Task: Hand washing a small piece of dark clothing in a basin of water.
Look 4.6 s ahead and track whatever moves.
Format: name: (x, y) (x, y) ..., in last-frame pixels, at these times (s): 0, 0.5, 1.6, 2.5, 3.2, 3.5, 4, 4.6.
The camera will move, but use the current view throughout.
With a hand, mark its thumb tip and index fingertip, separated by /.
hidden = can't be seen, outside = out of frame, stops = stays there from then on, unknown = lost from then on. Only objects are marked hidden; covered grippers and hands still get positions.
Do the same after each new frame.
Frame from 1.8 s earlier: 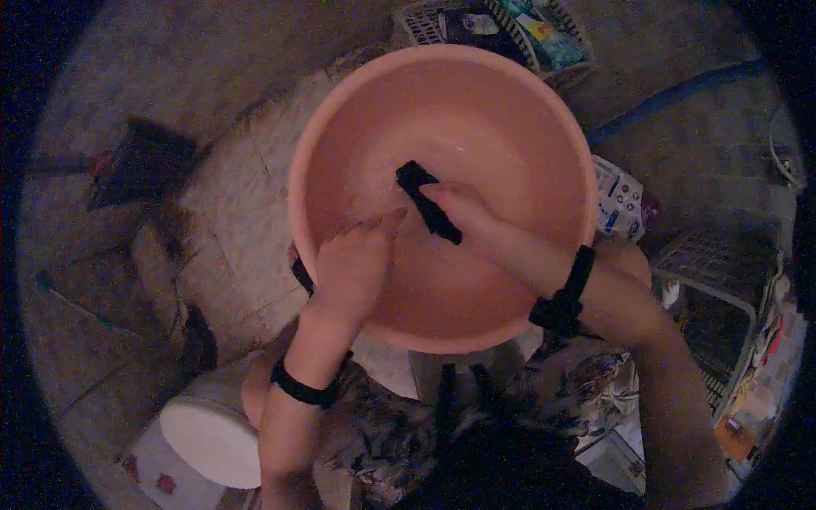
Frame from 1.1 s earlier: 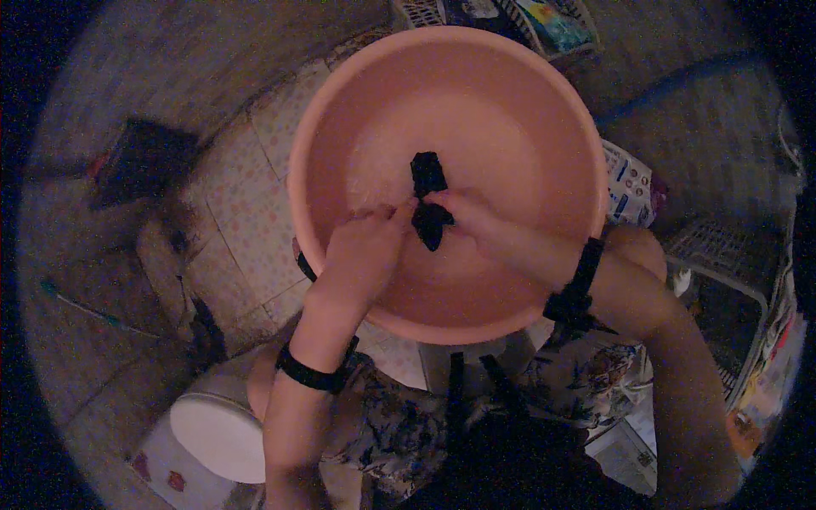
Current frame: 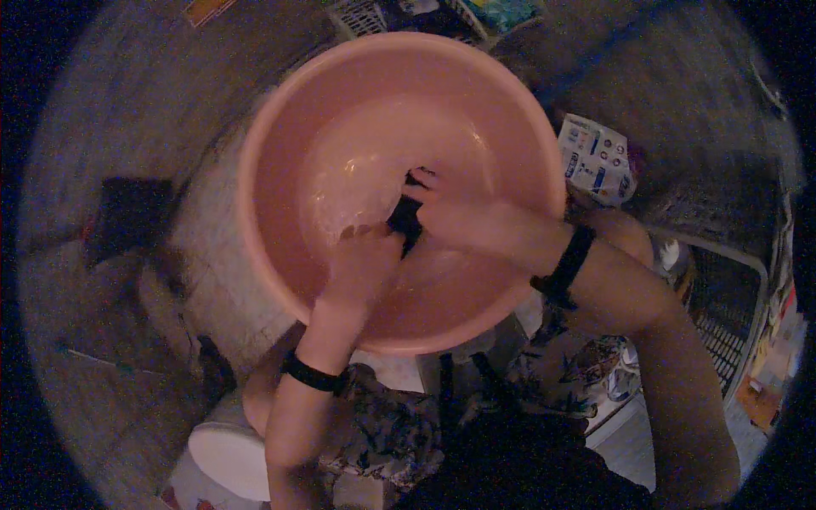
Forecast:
small black garment: (405, 214) (427, 210) (401, 211) (339, 191) (420, 138) (412, 139) (418, 154) (422, 164)
left hand: (387, 247)/(386, 242) (408, 225)/(420, 207) (349, 252)/(363, 226) (320, 208)/(312, 167) (399, 165)/(405, 146) (411, 158)/(390, 124) (444, 201)/(401, 114) (414, 193)/(387, 172)
right hand: (438, 229)/(435, 221) (456, 216)/(447, 205) (443, 229)/(436, 218) (378, 209)/(348, 191) (409, 137)/(408, 110) (421, 111)/(415, 111) (419, 99)/(406, 103) (418, 96)/(413, 134)

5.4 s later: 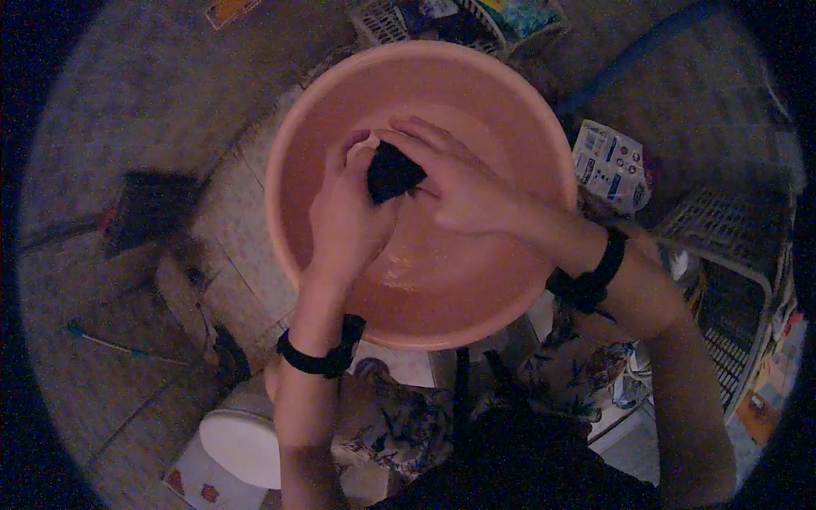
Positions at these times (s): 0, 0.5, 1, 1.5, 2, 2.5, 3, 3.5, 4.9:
small black garment: (394, 172) (405, 172) (413, 163) (415, 164) (432, 158) (417, 156) (438, 165) (444, 171) (404, 174)
left hand: (395, 185)/(378, 140) (407, 189)/(391, 151) (432, 203)/(383, 129) (469, 199)/(425, 135) (456, 213)/(439, 196) (460, 213)/(454, 212) (464, 227)/(462, 222) (467, 206)/(447, 192) (427, 184)/(375, 138)
right hand: (415, 181)/(386, 122) (418, 184)/(402, 147) (418, 172)/(389, 119) (405, 160)/(382, 112) (417, 129)/(394, 106) (420, 130)/(390, 127) (429, 153)/(400, 149) (441, 146)/(414, 124) (430, 181)/(402, 135)

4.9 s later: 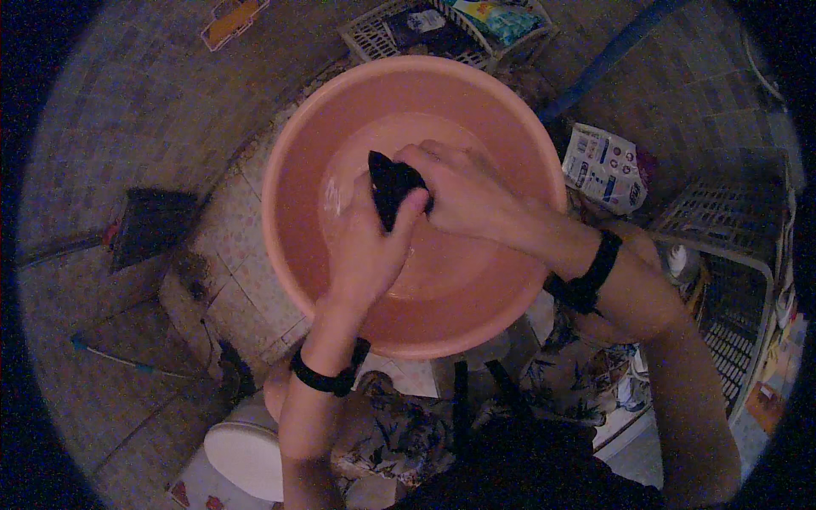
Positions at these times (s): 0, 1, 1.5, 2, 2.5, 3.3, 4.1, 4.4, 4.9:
small black garment: (395, 187) (411, 226) (413, 242) (401, 223) (391, 204) (381, 202) (421, 192) (423, 183) (434, 191)
left hand: (418, 197)/(367, 154) (401, 228)/(395, 228) (408, 251)/(398, 230) (396, 224)/(387, 209) (376, 214)/(365, 179) (384, 218)/(360, 182) (384, 231)/(382, 180) (383, 229)/(390, 185) (394, 228)/(407, 189)
right hand: (421, 194)/(392, 150) (426, 220)/(413, 205) (432, 232)/(426, 217) (417, 228)/(402, 202) (414, 198)/(396, 168) (406, 198)/(398, 159) (428, 164)/(416, 155) (443, 215)/(417, 193) (449, 219)/(445, 208)

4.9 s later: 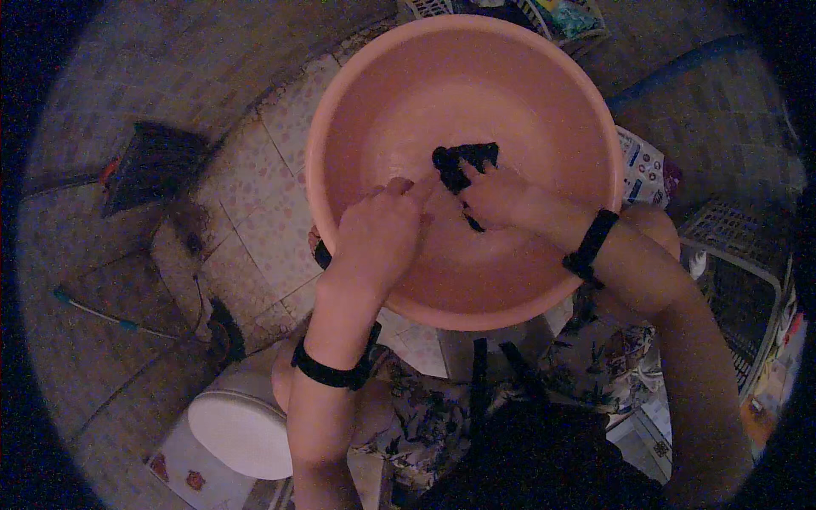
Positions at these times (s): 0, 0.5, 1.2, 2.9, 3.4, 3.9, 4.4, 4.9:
small black garment: (459, 172) (446, 208) (442, 178) (442, 209) (464, 190) (464, 189) (447, 180) (438, 155)
left hand: (420, 211)/(437, 170) (404, 213)/(418, 180) (410, 214)/(424, 182) (426, 223)/(427, 172) (470, 217)/(445, 112) (469, 207)/(423, 115) (456, 186)/(412, 159) (427, 178)/(398, 180)
right hand: (472, 203)/(467, 191) (439, 191)/(452, 193) (465, 210)/(461, 197) (440, 186)/(452, 185) (431, 131)/(437, 144) (420, 127)/(417, 155) (423, 133)/(418, 128) (437, 92)/(425, 88)

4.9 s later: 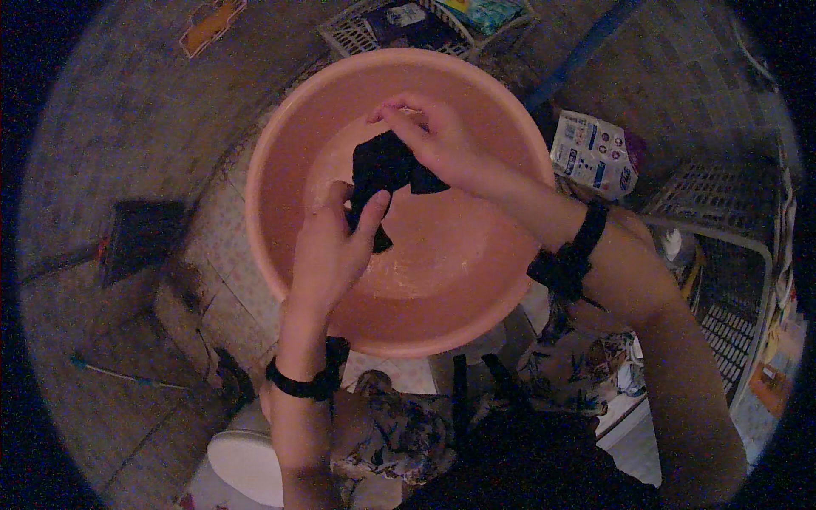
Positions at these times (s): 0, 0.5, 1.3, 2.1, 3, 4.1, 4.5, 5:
small black garment: (383, 172) (381, 174) (395, 182) (430, 211) (429, 203) (412, 215) (419, 208) (418, 181)
left hand: (381, 194)/(357, 200) (383, 190)/(368, 176) (396, 197)/(376, 180) (430, 236)/(413, 199) (423, 220)/(408, 189) (391, 220)/(387, 210) (402, 216)/(397, 189) (411, 209)/(388, 168)
right hand: (379, 113)/(370, 111) (378, 143)/(365, 131) (405, 171)/(368, 139) (435, 211)/(413, 181) (430, 222)/(406, 168) (415, 231)/(407, 212) (428, 221)/(412, 188) (436, 189)/(406, 132)

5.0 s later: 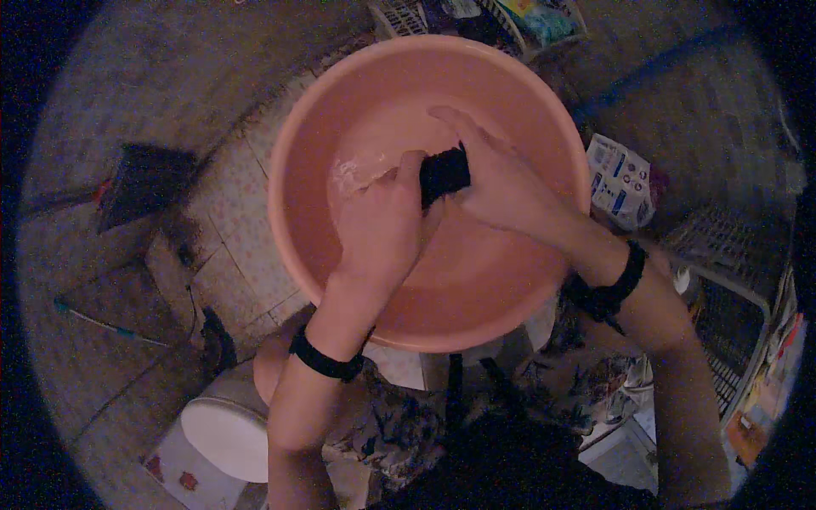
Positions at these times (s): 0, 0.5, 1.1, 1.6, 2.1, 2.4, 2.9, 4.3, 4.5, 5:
small black garment: (444, 173) (445, 150) (452, 212) (453, 223) (444, 209) (441, 205) (441, 203) (454, 228) stops
left hand: (432, 200)/(417, 156) (448, 172)/(432, 157) (455, 229)/(439, 202) (429, 216)/(432, 203) (423, 207)/(425, 187) (415, 207)/(414, 193) (423, 209)/(421, 184) (233, 261)/(220, 234) (239, 262)/(225, 234) (230, 307)/(214, 282)
right hand: (459, 185)/(441, 124) (457, 166)/(417, 139) (450, 188)/(449, 186) (460, 255)/(456, 237) (440, 241)/(433, 228) (436, 221)/(440, 208) (447, 212)/(443, 179) (635, 204)/(630, 188) (640, 199)/(634, 183) (619, 175)/(611, 158)

